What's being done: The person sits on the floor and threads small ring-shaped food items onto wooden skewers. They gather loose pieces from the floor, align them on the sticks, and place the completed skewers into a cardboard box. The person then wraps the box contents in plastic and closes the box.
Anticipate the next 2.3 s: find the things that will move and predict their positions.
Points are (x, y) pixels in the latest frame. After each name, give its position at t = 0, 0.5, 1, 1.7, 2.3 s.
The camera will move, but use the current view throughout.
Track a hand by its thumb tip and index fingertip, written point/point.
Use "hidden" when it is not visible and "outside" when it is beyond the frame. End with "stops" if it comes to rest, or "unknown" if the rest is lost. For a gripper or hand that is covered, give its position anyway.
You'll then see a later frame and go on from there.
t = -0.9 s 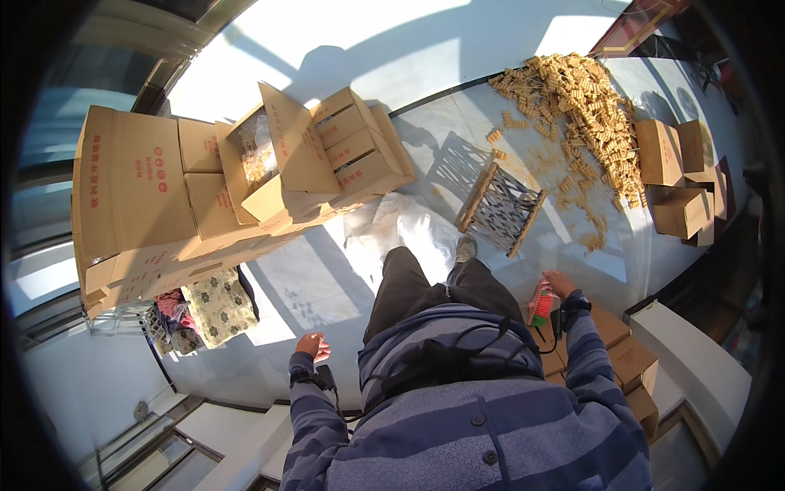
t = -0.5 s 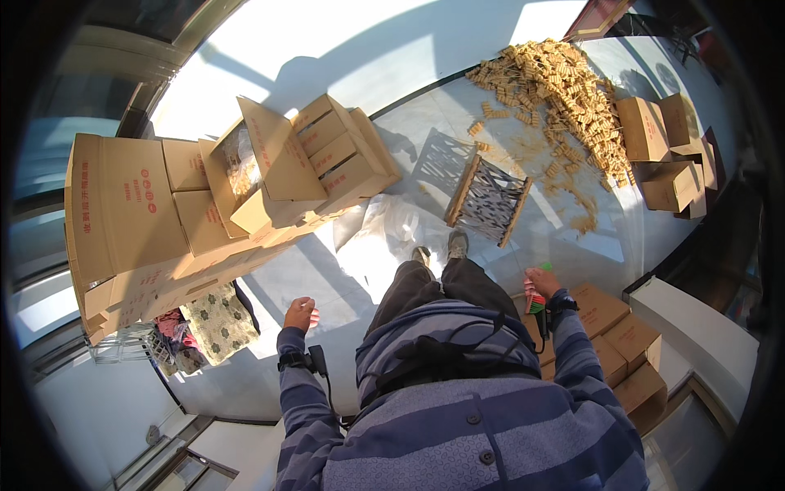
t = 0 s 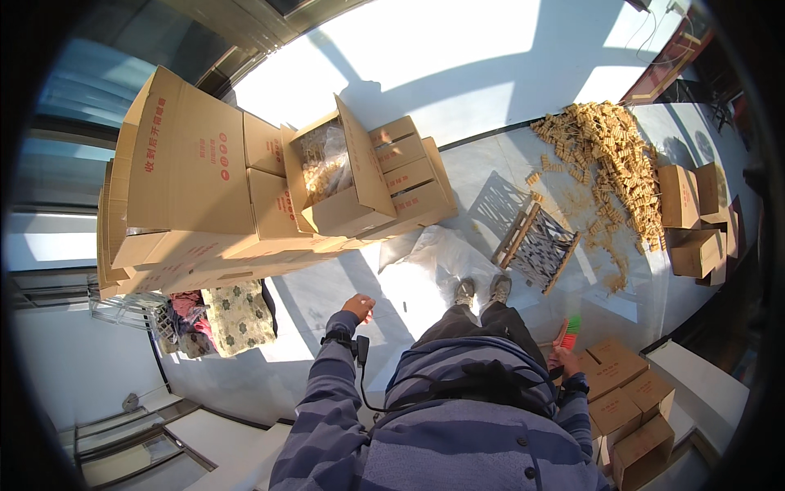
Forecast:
broom with red and green head: (565, 338) (568, 332) (572, 343) (587, 353) (595, 350)
left hand: (374, 300)/(373, 302) (369, 310)/(372, 313) (400, 307)/(399, 308) (443, 303)/(438, 301) (507, 259)/(502, 260)
right hand: (557, 347)/(554, 352) (556, 336)/(553, 334) (567, 359)/(564, 359) (568, 388)/(560, 390) (553, 393)/(544, 396)

